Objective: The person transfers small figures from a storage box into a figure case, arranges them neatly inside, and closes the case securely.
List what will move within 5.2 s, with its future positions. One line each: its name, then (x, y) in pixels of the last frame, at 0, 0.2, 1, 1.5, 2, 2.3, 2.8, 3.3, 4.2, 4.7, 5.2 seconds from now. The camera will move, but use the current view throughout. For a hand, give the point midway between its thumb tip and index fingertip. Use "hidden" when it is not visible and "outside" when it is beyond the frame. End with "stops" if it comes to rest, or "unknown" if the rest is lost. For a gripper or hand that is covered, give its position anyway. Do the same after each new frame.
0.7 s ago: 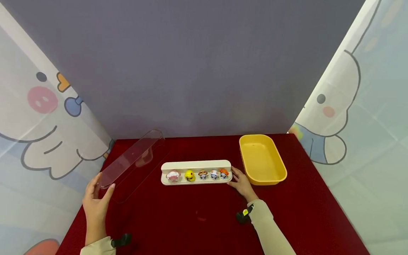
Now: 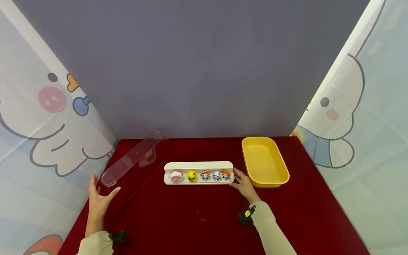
clear plastic case lid: (137, 163) (137, 163) (136, 164) (136, 163) (136, 163) (134, 164) (132, 161) (134, 154) (160, 145) (172, 146) (185, 147)
left hand: (99, 184) (103, 183) (108, 180) (108, 181) (110, 180) (108, 180) (102, 177) (101, 170) (123, 152) (137, 148) (149, 145)

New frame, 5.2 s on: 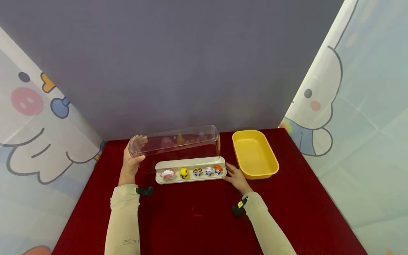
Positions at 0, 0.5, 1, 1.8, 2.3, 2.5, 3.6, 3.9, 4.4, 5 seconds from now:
clear plastic case lid: (177, 146) (183, 148) (187, 151) (187, 151) (188, 152) (188, 153) (189, 155) (189, 156) (190, 158) (191, 159)
left hand: (139, 146) (148, 147) (152, 149) (152, 150) (154, 151) (154, 151) (154, 154) (155, 155) (156, 156) (158, 157)

